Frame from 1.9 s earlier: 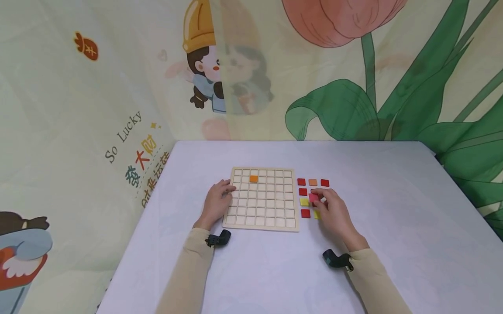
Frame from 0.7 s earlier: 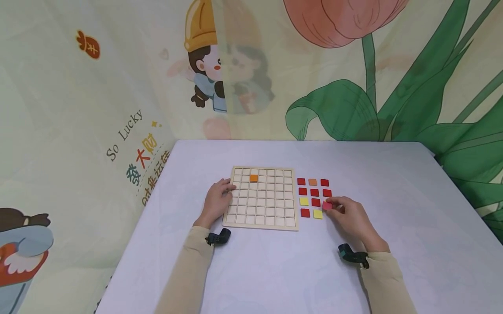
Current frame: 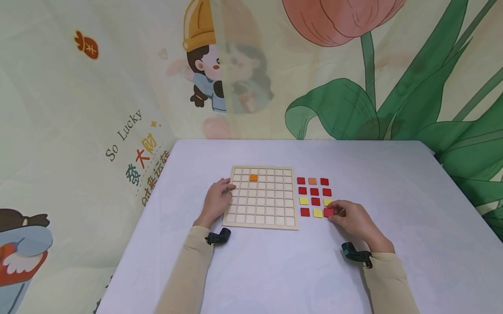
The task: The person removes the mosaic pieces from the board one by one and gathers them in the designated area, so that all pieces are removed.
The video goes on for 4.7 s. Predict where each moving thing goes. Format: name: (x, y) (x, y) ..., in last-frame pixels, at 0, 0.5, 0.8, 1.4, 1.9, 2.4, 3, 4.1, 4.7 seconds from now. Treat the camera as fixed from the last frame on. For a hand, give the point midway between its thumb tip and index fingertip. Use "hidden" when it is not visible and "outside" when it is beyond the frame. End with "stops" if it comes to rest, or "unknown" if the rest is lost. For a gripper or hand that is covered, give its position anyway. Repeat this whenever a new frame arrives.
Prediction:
right hand: (327, 214) (329, 215) (328, 215) (328, 213) (317, 200) (287, 201) (269, 190) (254, 178) (251, 179)

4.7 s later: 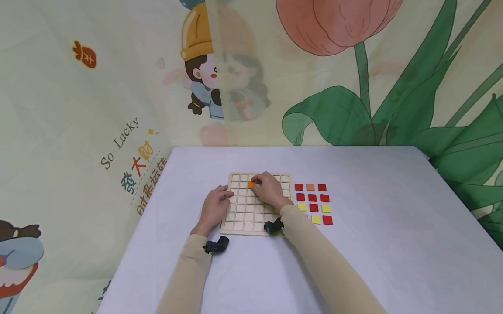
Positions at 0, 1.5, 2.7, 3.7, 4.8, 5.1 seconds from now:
bright orange square mosaic tile: (251, 185) (255, 182) (300, 184) (325, 183) (334, 186) (334, 185)
right hand: (249, 185) (252, 182) (298, 184) (325, 183) (336, 186) (335, 187)

